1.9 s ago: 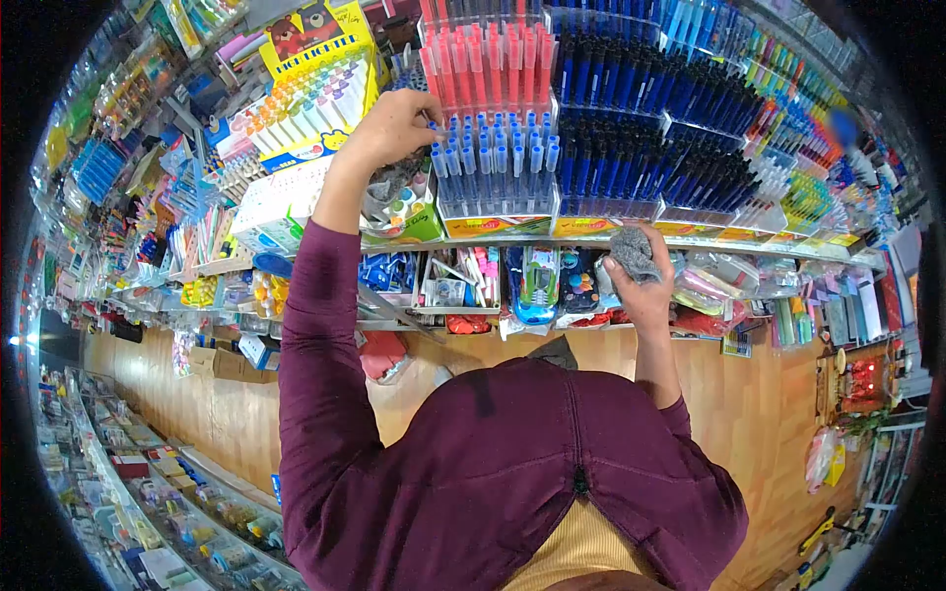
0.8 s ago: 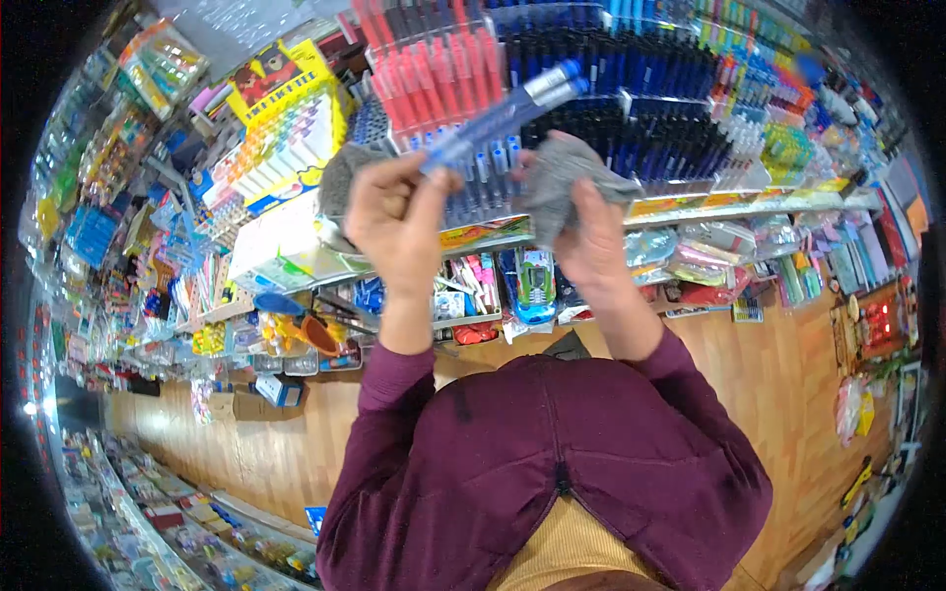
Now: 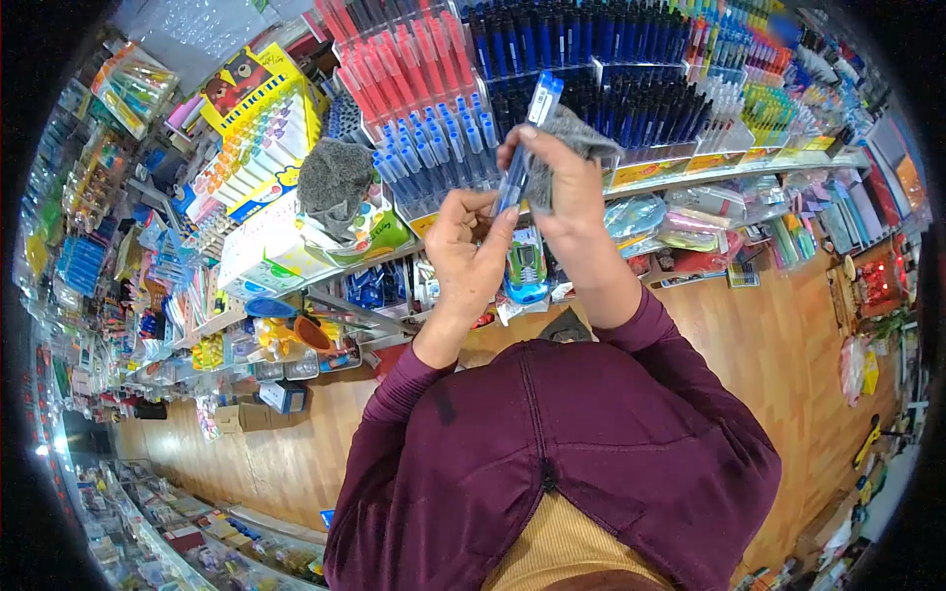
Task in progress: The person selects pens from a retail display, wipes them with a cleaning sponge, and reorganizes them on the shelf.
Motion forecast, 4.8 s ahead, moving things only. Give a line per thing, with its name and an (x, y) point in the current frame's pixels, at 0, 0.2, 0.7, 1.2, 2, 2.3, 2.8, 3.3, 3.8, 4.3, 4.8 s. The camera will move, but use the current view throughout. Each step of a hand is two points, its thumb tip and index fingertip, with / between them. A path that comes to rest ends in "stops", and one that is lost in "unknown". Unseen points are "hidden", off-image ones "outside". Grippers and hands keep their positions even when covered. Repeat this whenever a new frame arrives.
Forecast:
grey cleaning cloth: (573, 151) (600, 120) (500, 235) (484, 251) (628, 194) (611, 202) (568, 207) (578, 218) (594, 214) (613, 215) (619, 221)
bunch of blue capped pens: (525, 151) (536, 166) (463, 218) (442, 229) (309, 145) (319, 152) hidden hidden hidden hidden hidden
left hand: (510, 211)/(495, 202) (515, 221)/(504, 208) (454, 220)/(447, 212) (442, 241)/(433, 214) (290, 137)/(290, 123) (299, 138)/(307, 121) (309, 143)/(309, 140) (333, 121)/(332, 120) (343, 123)/(340, 135) (350, 131)/(347, 126) (365, 151)/(362, 140)
right hand: (526, 130)/(521, 131) (567, 97)/(568, 81) (511, 207)/(472, 184) (485, 219)/(462, 198) (605, 197)/(620, 164) (589, 202)/(603, 168) (550, 210)/(558, 175) (559, 222)/(570, 189) (573, 219)/(585, 185) (595, 219)/(605, 185) (601, 230)/(611, 193)

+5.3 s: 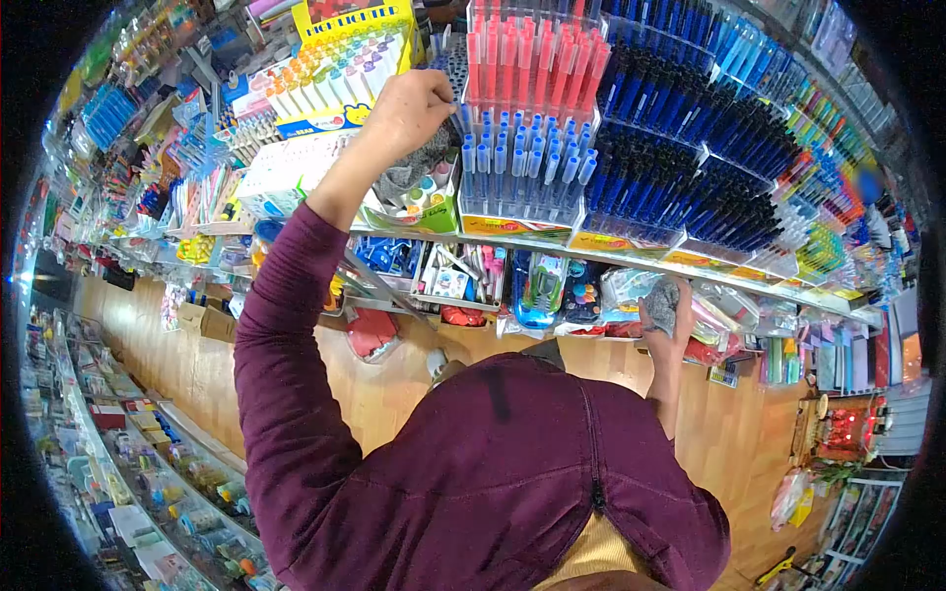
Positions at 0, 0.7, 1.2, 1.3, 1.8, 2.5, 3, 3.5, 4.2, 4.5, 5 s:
grey cleaning cloth: (662, 304) (663, 314) (652, 308) (653, 310) (659, 317) (654, 309) (665, 329) (699, 326) (614, 223) (788, 296) (724, 238)
left hand: (449, 107)/(445, 99) (472, 130)/(477, 105) (484, 146)/(486, 104) (480, 143)/(485, 105) (468, 123)/(472, 112) (514, 58)/(529, 15) (532, 74)/(536, 34) (590, 73)/(590, 31) stops
right hand: (644, 301)/(670, 277) (648, 308)/(671, 287) (635, 308)/(659, 283) (635, 310)/(658, 286) (643, 315)/(668, 294) (637, 311)/(659, 287) (650, 328)/(677, 309) (675, 318)/(702, 309) (620, 222)/(624, 194) (775, 292)/(803, 293) (713, 242)/(731, 222)

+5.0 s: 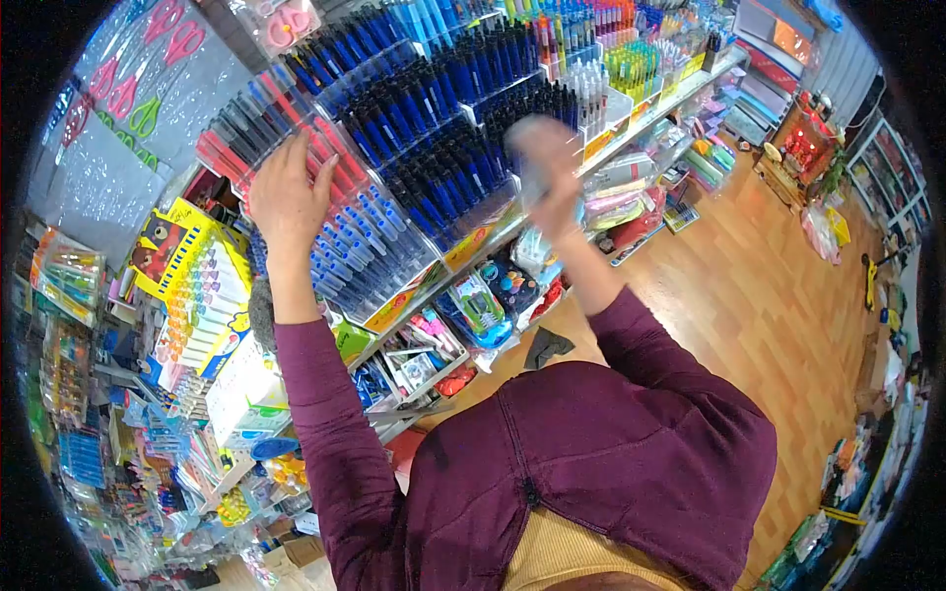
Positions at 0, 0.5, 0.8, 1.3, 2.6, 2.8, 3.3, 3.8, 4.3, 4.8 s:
grey cleaning cloth: (528, 155) (512, 178) (506, 209) (524, 197) (501, 233) (573, 178) (570, 168) (624, 126) (600, 151) (640, 122)
right hand: (524, 166)/(518, 140) (515, 199)/(505, 172) (502, 222)/(502, 188) (514, 201)/(543, 168) (509, 250)/(501, 240) (575, 189)/(573, 174) (573, 177)/(579, 161) (620, 136)/(627, 123) (603, 163)/(602, 158) (636, 129)/(642, 114)

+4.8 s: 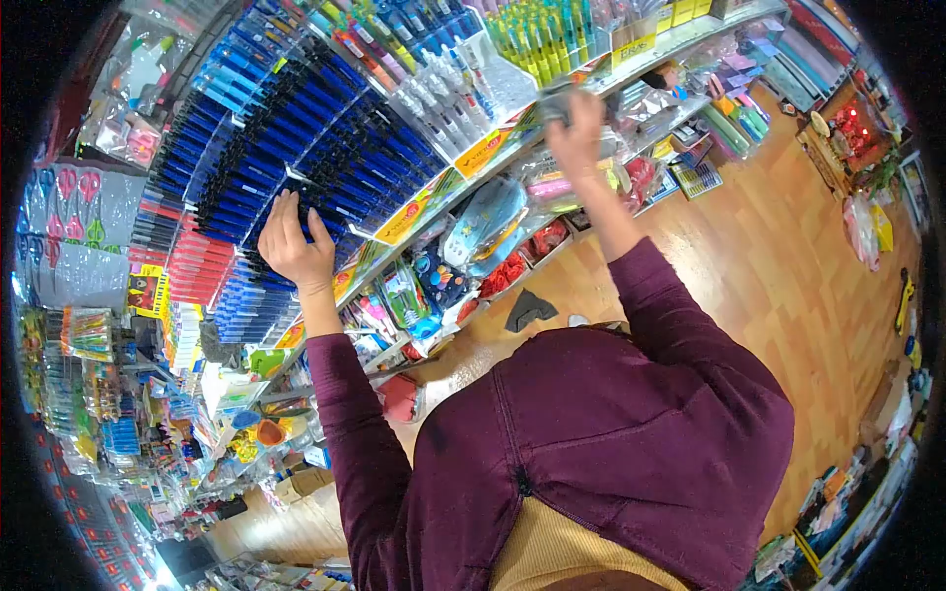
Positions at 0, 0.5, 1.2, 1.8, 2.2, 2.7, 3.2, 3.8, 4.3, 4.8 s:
grey cleaning cloth: (557, 106) (624, 69) (590, 54) (555, 56) (580, 4) (633, 51) (615, 104) (697, 108) (617, 63) (628, 69)
left hand: (310, 205)/(294, 191) (310, 203)/(294, 190) (309, 206)/(293, 192) (307, 204)/(291, 190) (309, 205)/(294, 191) (310, 205)/(294, 191) (308, 204)/(292, 191) (309, 206)/(292, 192) (447, 75)/(430, 52) (608, 15)/(611, 5)
right hand: (551, 116)/(560, 95) (616, 75)/(620, 63) (580, 62)/(592, 49) (556, 74)/(553, 55) (581, 26)/(581, 3) (627, 61)/(639, 46) (601, 98)/(609, 108) (683, 111)/(694, 105) (626, 68)/(633, 48) (634, 89)/(632, 64)

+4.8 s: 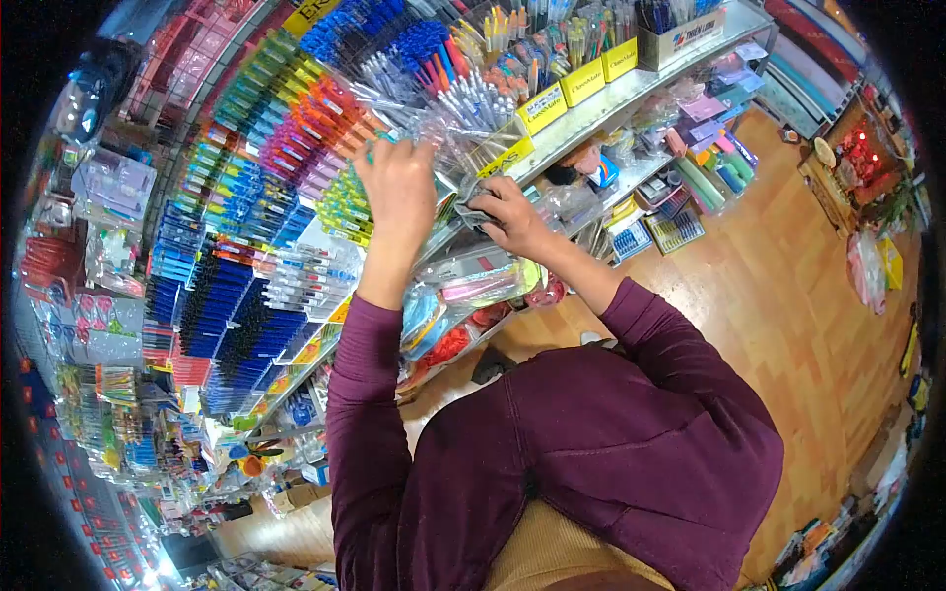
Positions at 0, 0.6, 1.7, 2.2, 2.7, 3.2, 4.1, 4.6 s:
grey cleaning cloth: (475, 208) (529, 144) (489, 159) (536, 130) (461, 166) (470, 194) (589, 89) (557, 113)
left hand: (426, 164)/(425, 152) (434, 164)/(434, 140) (457, 165)/(455, 125) (444, 161)/(447, 122) (439, 175)/(440, 141) (459, 223)/(458, 201) (476, 328)/(477, 323) (495, 321)/(496, 316)
right hand: (487, 227)/(474, 205) (519, 163)/(524, 138) (498, 178)/(499, 152) (535, 146)/(540, 117) (475, 175)/(462, 149) (483, 203)/(474, 181) (587, 104)/(587, 83) (565, 126)/(561, 101)

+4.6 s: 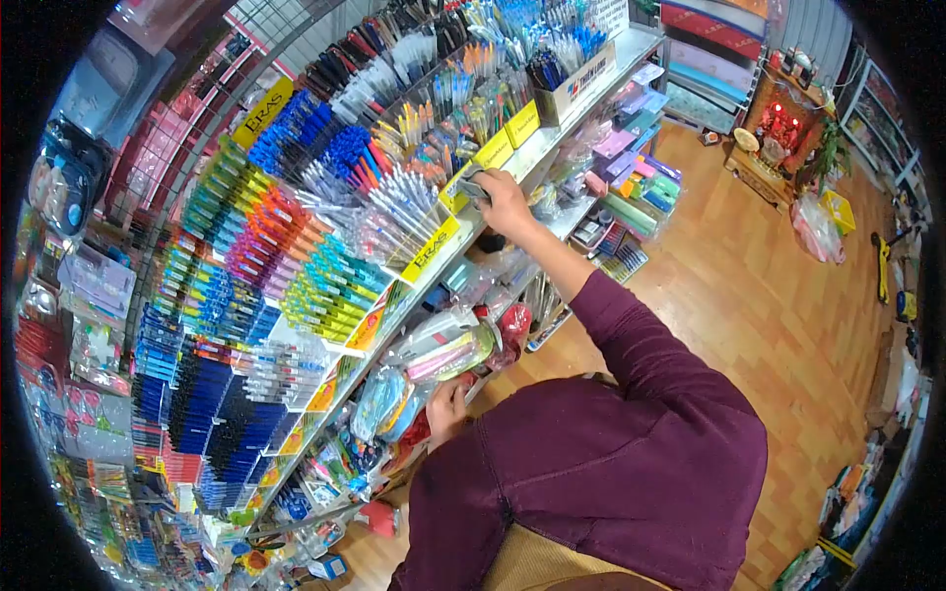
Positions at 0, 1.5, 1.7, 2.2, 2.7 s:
grey cleaning cloth: (473, 189) (588, 82) (562, 107) (632, 54) (609, 75)
left hand: (457, 386)/(457, 382) (511, 185)/(507, 174) (508, 186)/(504, 177) stops
right hand: (482, 199)/(475, 177) (586, 92)/(591, 77) (572, 120)/(571, 99) (628, 62)/(636, 52) (604, 82)/(607, 66)

